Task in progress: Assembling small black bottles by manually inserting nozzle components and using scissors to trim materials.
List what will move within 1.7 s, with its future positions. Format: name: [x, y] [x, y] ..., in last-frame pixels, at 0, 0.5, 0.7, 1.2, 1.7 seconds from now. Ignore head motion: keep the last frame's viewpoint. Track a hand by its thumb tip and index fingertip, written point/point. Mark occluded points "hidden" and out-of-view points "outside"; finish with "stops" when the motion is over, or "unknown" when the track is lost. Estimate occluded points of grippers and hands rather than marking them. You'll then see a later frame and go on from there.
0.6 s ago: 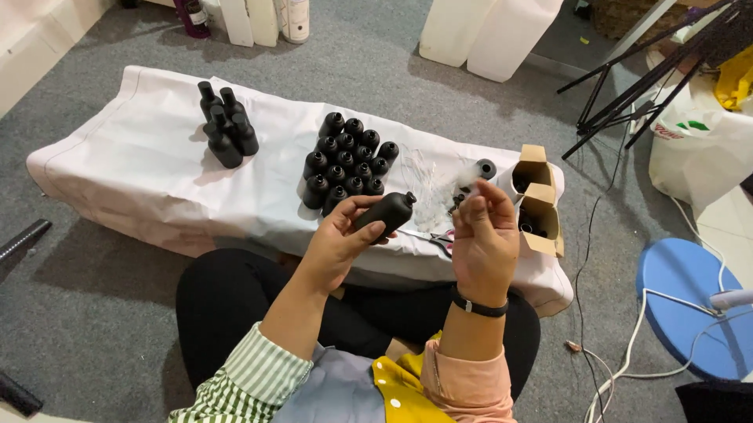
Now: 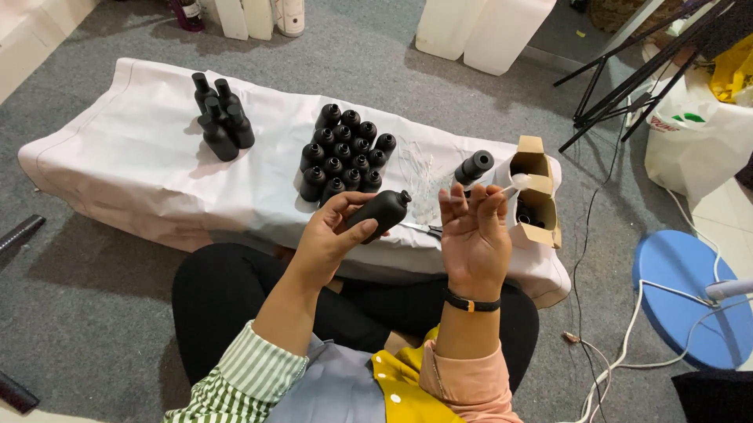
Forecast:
white spray nozzle with tube: [513, 186] [533, 224] [532, 227] [520, 229] [521, 228]
right hand: [503, 201]/[495, 187] [500, 202]/[495, 194] [503, 207]/[503, 200] [489, 208]/[486, 205] [492, 208]/[489, 202]

